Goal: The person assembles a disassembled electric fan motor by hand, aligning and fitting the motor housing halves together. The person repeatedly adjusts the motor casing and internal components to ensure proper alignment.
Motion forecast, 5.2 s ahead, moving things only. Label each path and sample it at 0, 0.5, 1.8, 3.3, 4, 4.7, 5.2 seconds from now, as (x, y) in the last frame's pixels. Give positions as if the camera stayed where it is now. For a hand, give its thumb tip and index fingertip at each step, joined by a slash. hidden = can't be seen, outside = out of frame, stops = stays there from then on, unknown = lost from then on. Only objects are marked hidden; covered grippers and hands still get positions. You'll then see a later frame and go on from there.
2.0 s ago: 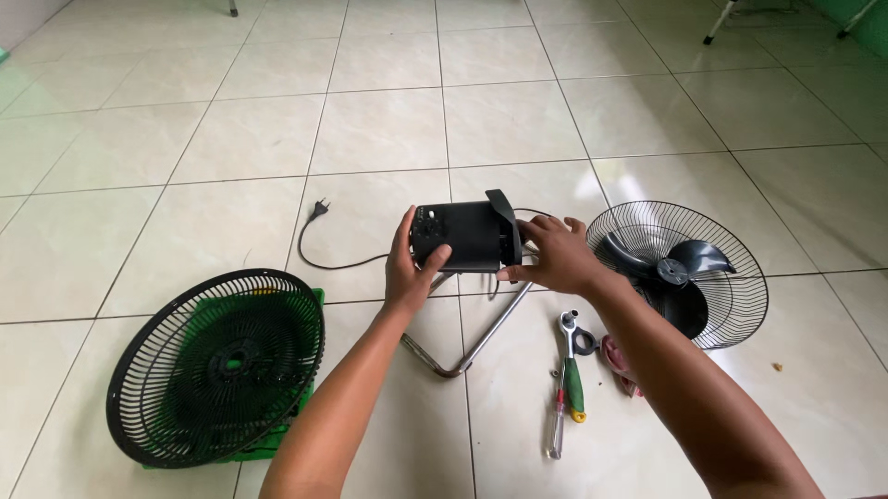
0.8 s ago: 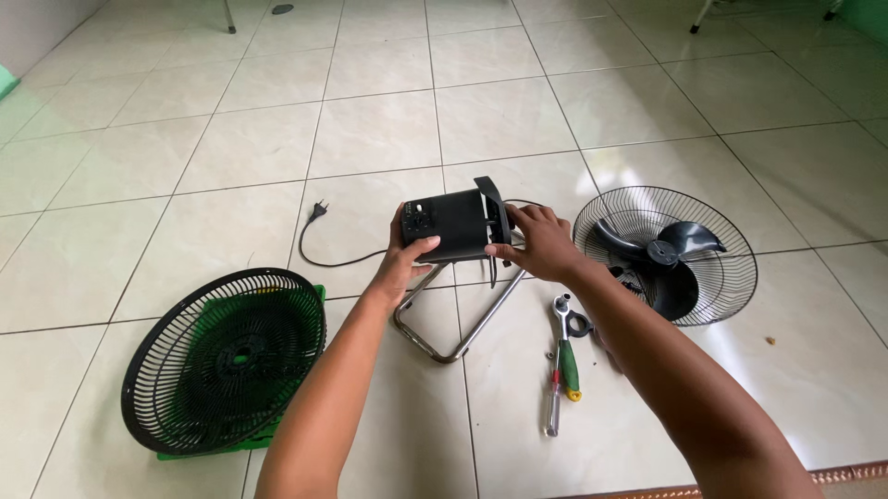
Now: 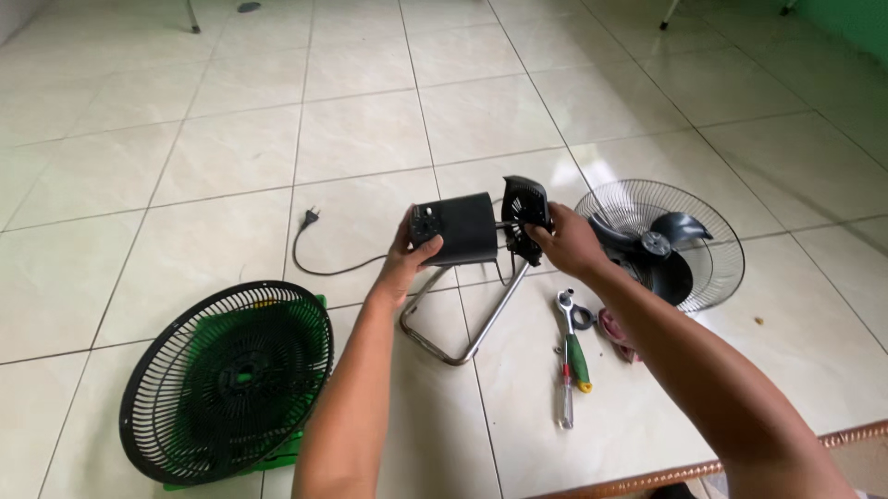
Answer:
black fan motor on metal stand: (455, 229) (462, 233) (494, 215) (494, 210) (389, 205) (392, 212) (394, 213)
black vented motor cover: (524, 218) (525, 215) (534, 182) (534, 181) (436, 215) (456, 236) (473, 245)
left hand: (439, 241)/(414, 209) (452, 268)/(396, 218) (507, 254)/(442, 210) (493, 241)/(441, 205) (372, 207)/(356, 218) (391, 207)/(344, 226) (389, 209)/(345, 225)
right hand: (528, 228)/(539, 213) (516, 232)/(539, 202) (547, 179)/(536, 171) (543, 178)/(545, 178) (454, 239)/(458, 227) (449, 276)/(464, 188) (484, 250)/(510, 194)

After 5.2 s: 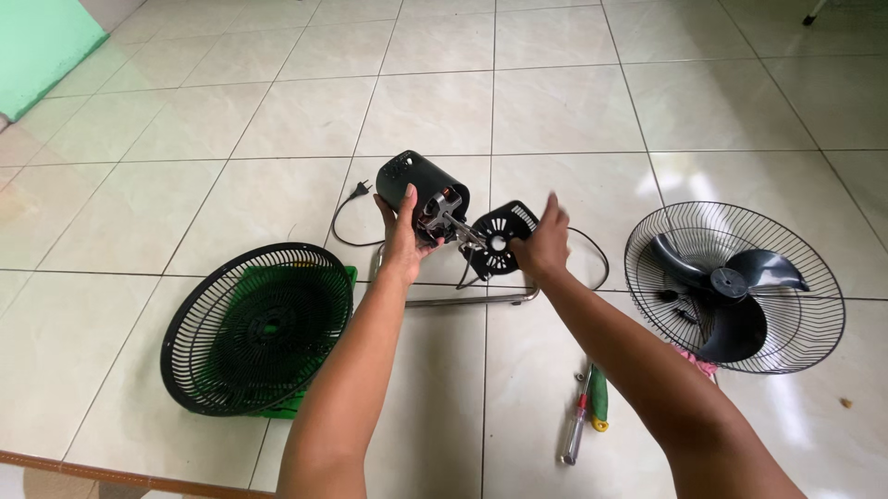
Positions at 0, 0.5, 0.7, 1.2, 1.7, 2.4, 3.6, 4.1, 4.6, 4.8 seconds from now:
black fan motor on metal stand: (422, 193) (423, 188) (429, 187) (436, 168) (453, 162) (437, 160) (463, 167) (454, 173) (458, 188) (453, 202)
black vented motor cover: (501, 238) (467, 269) (479, 276) (457, 273) (468, 263) (472, 262) (461, 264) (491, 272) (501, 282) (488, 298)
left hand: (412, 188)/(376, 198) (437, 222)/(376, 186) (432, 224)/(387, 183) (432, 190)/(411, 175) (444, 178)/(424, 177) (425, 167)/(419, 178) (445, 176)/(430, 191) (441, 195)/(435, 197) (450, 224)/(441, 217) (445, 237)/(437, 228)
right hand: (512, 246)/(550, 190) (472, 242)/(466, 195) (463, 228)/(470, 198) (463, 213)/(471, 173) (476, 205)/(480, 168) (467, 208)/(475, 157) (487, 207)/(510, 168) (484, 212)/(484, 184) (495, 231)/(488, 216) (504, 246)/(491, 231)

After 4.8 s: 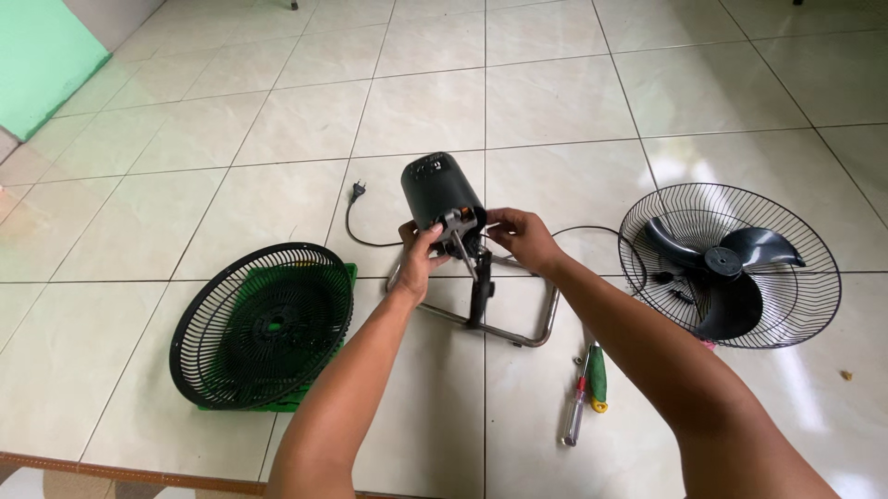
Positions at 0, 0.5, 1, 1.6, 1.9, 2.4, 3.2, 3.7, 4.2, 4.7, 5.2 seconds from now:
black vented motor cover: (481, 287) (470, 296) (457, 296) (464, 308) (478, 290) (484, 271) (475, 276) (492, 277) (473, 268) (459, 250) (457, 237)
left hand: (436, 228)/(429, 221) (429, 211)/(419, 208) (404, 201)/(413, 205) (414, 258)/(409, 245) (449, 354)/(437, 304) (469, 301)/(457, 292) (465, 308)/(457, 295) (479, 306)/(468, 291) (465, 291)/(452, 280) (444, 257)/(420, 247) (442, 241)/(415, 220)
right hand: (495, 234)/(482, 221) (465, 309)/(479, 248) (478, 284)/(486, 254) (483, 267)/(475, 276) (485, 260)/(470, 272) (495, 245)/(476, 262) (507, 228)/(471, 260) (494, 238)/(472, 249) (513, 229)/(474, 250) (490, 245)/(486, 220) (481, 234)/(477, 213)

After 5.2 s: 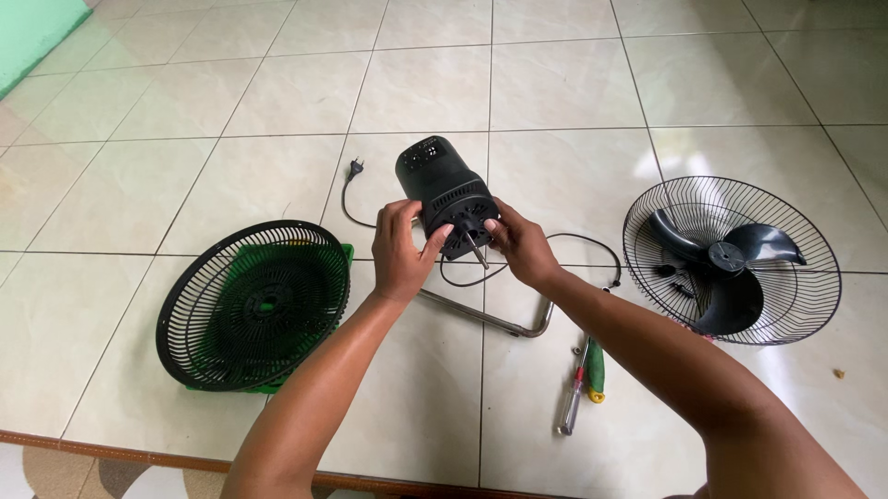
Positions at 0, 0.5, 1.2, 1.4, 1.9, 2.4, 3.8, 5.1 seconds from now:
black vented motor cover: (463, 223) (459, 217) (450, 217) (449, 218) (452, 220) (454, 220) (444, 216) (449, 215)
left hand: (449, 227)/(422, 204) (444, 221)/(424, 179) (431, 222)/(403, 176) (430, 223)/(413, 183) (434, 220)/(408, 170) (448, 208)/(421, 166) (411, 173)/(425, 169) (415, 175)/(436, 182)
right hand: (488, 221)/(484, 199) (482, 219)/(480, 198) (473, 218)/(474, 194) (472, 218)/(474, 188) (474, 218)/(477, 186) (485, 227)/(479, 191) (463, 237)/(469, 219) (448, 246)/(495, 192)

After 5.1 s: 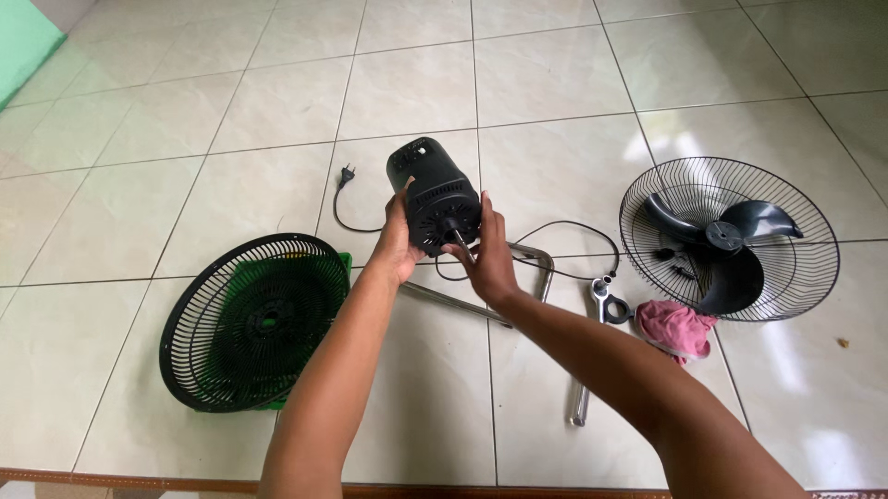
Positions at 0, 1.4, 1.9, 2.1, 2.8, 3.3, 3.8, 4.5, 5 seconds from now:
black fan motor on metal stand: (429, 179) (421, 178) (421, 173) (424, 171) (427, 168) (417, 157) (419, 153) (421, 152) (431, 162)
black vented motor cover: (445, 218) (445, 205) (445, 200) (444, 199) (440, 201) (423, 181) (425, 174) (424, 173) (434, 198)
left hand: (408, 181)/(430, 186) (398, 188)/(429, 200) (443, 240)/(392, 203) (445, 236)/(401, 198) (451, 235)/(403, 170) (437, 219)/(403, 166) (445, 208)/(399, 164) (440, 200)/(412, 174) (442, 223)/(398, 193)
right hand: (447, 248)/(490, 191) (457, 235)/(482, 182) (453, 231)/(480, 177) (461, 228)/(483, 172) (460, 225)/(471, 195) (459, 213)/(462, 184) (459, 204)/(461, 189) (460, 208)/(461, 188) (463, 230)/(466, 206)

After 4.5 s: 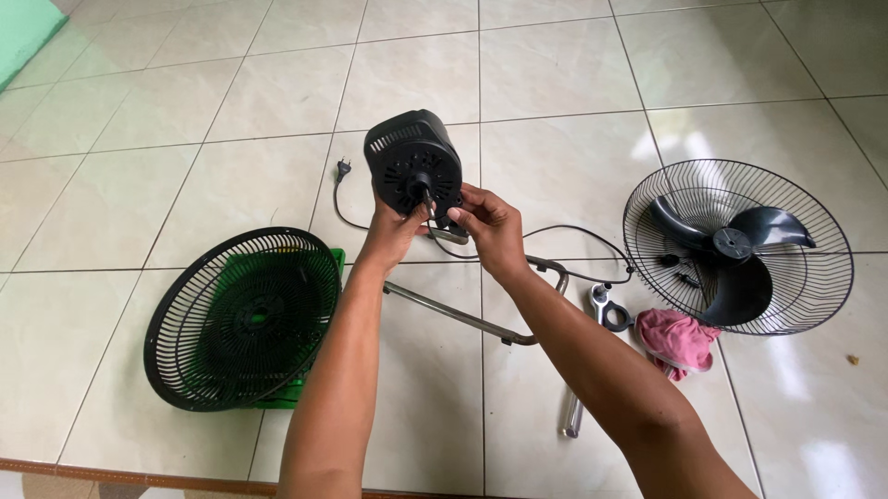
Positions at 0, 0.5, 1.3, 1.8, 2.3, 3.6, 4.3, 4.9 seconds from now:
black fan motor on metal stand: (413, 151) (423, 162) (412, 180) (415, 180) (414, 180) (415, 192) (426, 191) (409, 210)
black vented motor cover: (416, 173) (425, 200) (424, 223) (428, 219) (425, 225) (425, 247) (439, 244) (471, 217)
left hand: (432, 201)/(403, 173) (433, 226)/(388, 193) (432, 244)/(387, 224) (434, 238)/(390, 189) (434, 246)/(379, 190) (416, 268)/(395, 242) (436, 325)/(432, 311) (440, 272)/(437, 275)
right hand: (453, 211)/(454, 189) (455, 234)/(459, 209) (452, 248)/(457, 237) (451, 245)/(461, 245) (451, 246)/(462, 233) (426, 187)/(457, 177) (486, 282)/(488, 264) (528, 173)/(520, 181)

